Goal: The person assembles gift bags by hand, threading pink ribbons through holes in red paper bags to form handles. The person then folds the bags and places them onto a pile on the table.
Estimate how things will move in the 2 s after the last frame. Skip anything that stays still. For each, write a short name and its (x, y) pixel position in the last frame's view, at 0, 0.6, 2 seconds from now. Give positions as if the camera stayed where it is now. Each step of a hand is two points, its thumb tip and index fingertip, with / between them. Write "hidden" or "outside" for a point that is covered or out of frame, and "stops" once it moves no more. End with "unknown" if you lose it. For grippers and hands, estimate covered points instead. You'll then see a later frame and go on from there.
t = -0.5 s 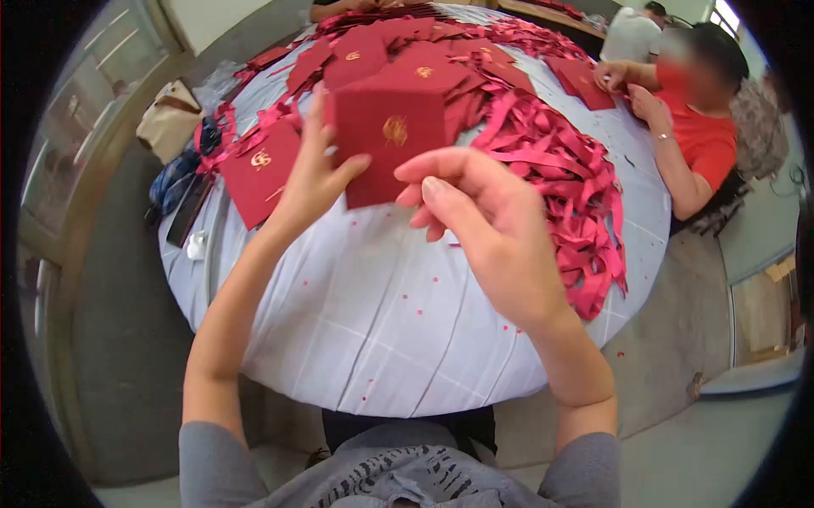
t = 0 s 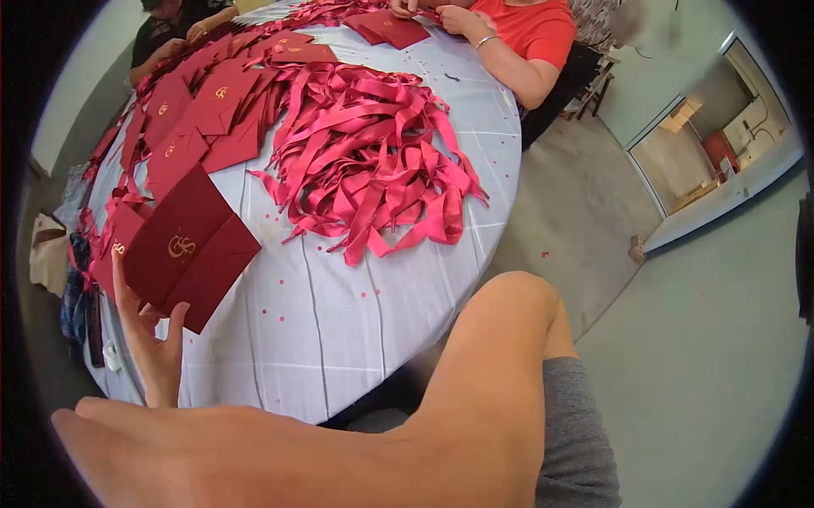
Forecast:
red paper gift bag with gold logo: (191, 250) (183, 270) (176, 269)
left hand: (179, 305)/(116, 258) (160, 299)/(134, 275) (150, 287)/(140, 272)
right hand: (141, 444)/(113, 444) outside (196, 236)/(179, 225)

